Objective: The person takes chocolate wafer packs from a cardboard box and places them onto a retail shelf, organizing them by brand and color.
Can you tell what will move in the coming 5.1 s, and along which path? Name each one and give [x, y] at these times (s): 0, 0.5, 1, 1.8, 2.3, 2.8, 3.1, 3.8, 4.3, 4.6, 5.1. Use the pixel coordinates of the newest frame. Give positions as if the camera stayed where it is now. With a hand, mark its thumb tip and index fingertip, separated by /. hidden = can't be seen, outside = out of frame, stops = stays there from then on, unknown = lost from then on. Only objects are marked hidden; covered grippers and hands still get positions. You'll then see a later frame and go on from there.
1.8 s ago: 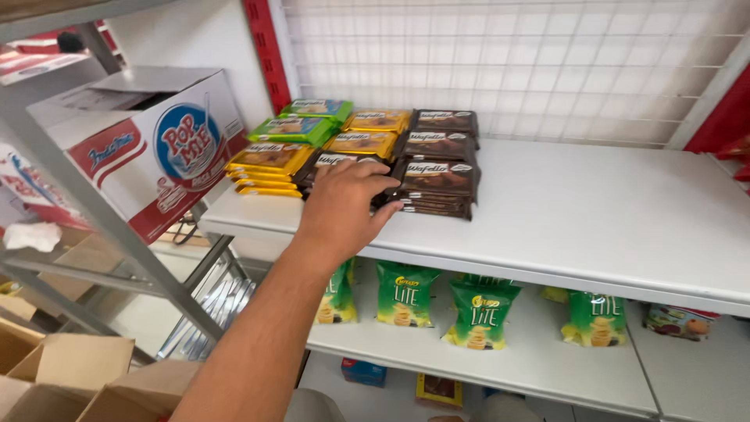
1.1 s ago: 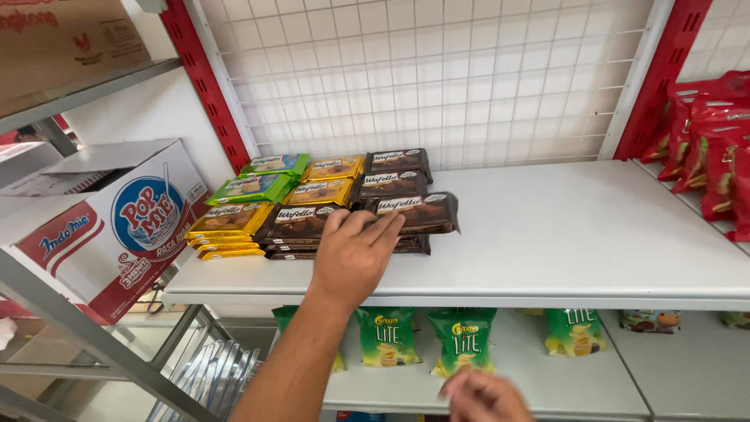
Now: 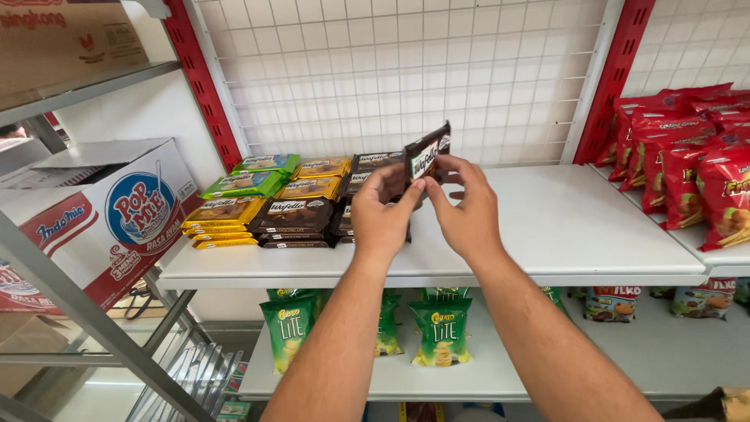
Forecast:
brown Wafello chocolate wafer pack: [428, 152] [430, 158] [431, 152] [438, 158] [392, 193] [109, 420] outside outside outside stops
left hand: [427, 185]/[412, 166] [407, 175]/[367, 149] [426, 184]/[406, 168] [402, 175]/[379, 148] [386, 243]/[348, 160] outside/[72, 418] outside outside outside outside [291, 270]/[279, 259]
right hand: [425, 182]/[435, 160] [452, 172]/[452, 161] [426, 174]/[447, 154] [454, 165]/[457, 157] [413, 197]/[410, 181] [240, 404]/[239, 372] outside outside outside outside [398, 253]/[400, 252]

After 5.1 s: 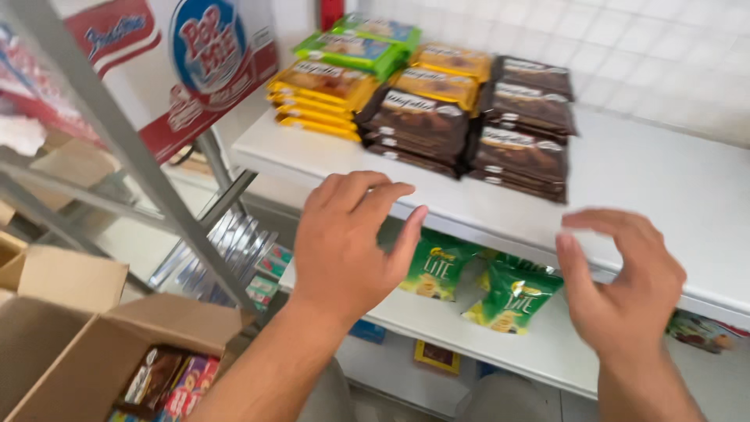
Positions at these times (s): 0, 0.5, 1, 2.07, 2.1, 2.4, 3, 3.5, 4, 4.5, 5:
brown Wafello chocolate wafer pack: [521, 155] [530, 148] [593, 127] [717, 66] [722, 65] [665, 82] [680, 75] [705, 90] [667, 107] [263, 245] [112, 369]
left hand: [424, 210]/[410, 189] [509, 183]/[512, 162] [565, 133]/[517, 66] [711, 167]/[710, 88] [706, 165]/[713, 90] [616, 96]/[587, 70] [642, 114]/[606, 88] [682, 135]/[665, 63] [645, 142]/[620, 13] [273, 300]/[213, 230] [134, 396]/[82, 379]
right hand: [568, 228]/[569, 227] [562, 162]/[572, 171] [625, 161]/[635, 150] [693, 115]/[718, 97] [705, 114]/[715, 106] [699, 115]/[713, 91] [697, 113]/outside [720, 114]/[732, 92] [694, 128]/[703, 104] [430, 335]/[420, 301] outside

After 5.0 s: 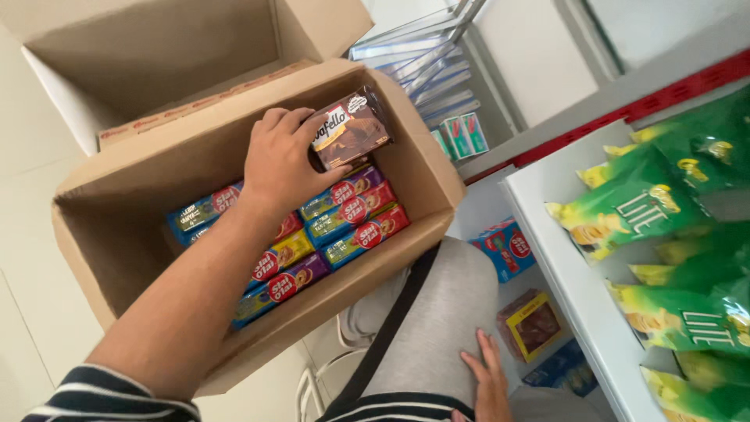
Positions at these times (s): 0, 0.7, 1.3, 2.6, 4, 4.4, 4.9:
brown Wafello chocolate wafer pack: [348, 129] [336, 149] [343, 145] hidden hidden hidden hidden
left hand: [347, 170]/[323, 116] [344, 187]/[324, 152] [336, 183]/[322, 150] outside unknown
right hand: [449, 402]/[462, 352] [500, 405]/[494, 389] [485, 403]/[471, 377] outside unknown

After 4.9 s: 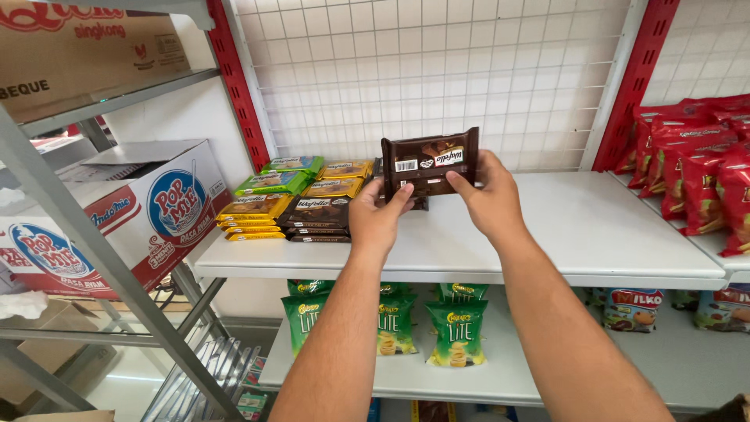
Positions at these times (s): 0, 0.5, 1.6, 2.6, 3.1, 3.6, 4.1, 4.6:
brown Wafello chocolate wafer pack: [430, 163] [437, 154] [277, 277] outside outside outside outside hidden
left hand: [412, 185]/[401, 175] [457, 205]/[435, 171] [284, 325]/[235, 264] outside outside outside [315, 233]/[308, 221] [381, 205]/[382, 200]
right hand: [451, 175]/[462, 159] [435, 175]/[444, 162] [348, 279]/[346, 263] outside outside outside [431, 223]/[428, 223] [424, 182]/[441, 192]

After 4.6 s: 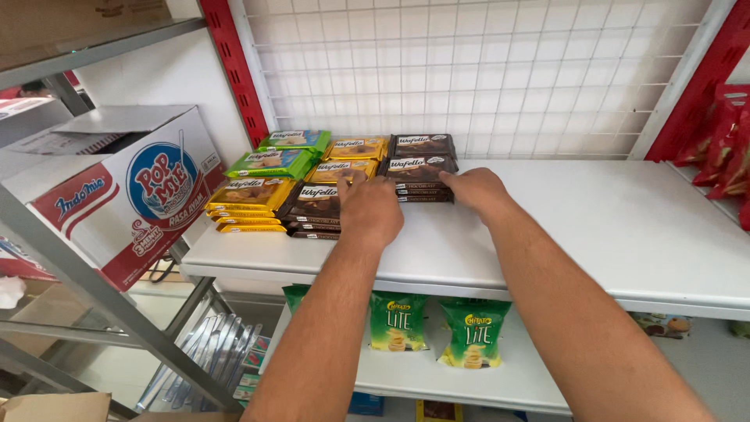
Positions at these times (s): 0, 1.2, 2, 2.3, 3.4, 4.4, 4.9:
brown Wafello chocolate wafer pack: [420, 169] [442, 141] [477, 152] [464, 153] [469, 151] [187, 346] outside
left hand: [388, 201]/[389, 195] [417, 164]/[414, 156] [440, 178]/[409, 136] [433, 168]/[418, 156] [431, 175]/[401, 137] [212, 383]/[165, 341] outside
right hand: [440, 175]/[459, 186] [480, 160]/[483, 145] [487, 166]/[496, 144] [485, 166]/[492, 148] [497, 164]/[498, 148] [299, 409]/[294, 388] outside

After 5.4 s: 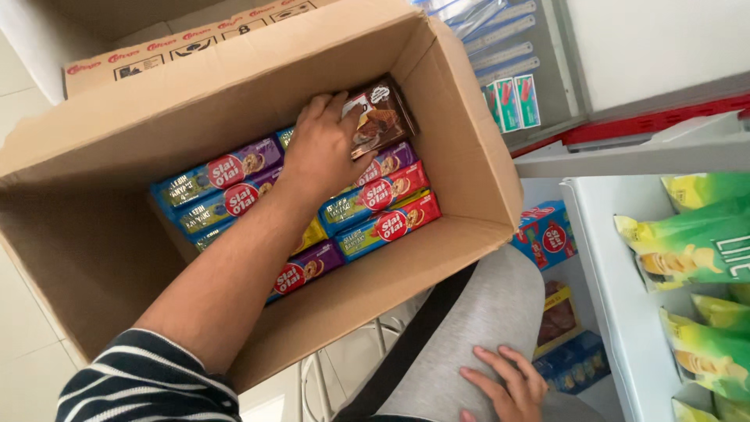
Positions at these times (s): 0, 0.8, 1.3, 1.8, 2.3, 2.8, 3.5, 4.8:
left hand: [372, 155]/[357, 106] [441, 85]/[427, 89] unknown
right hand: [463, 401]/[462, 367] [483, 410]/[475, 381] unknown

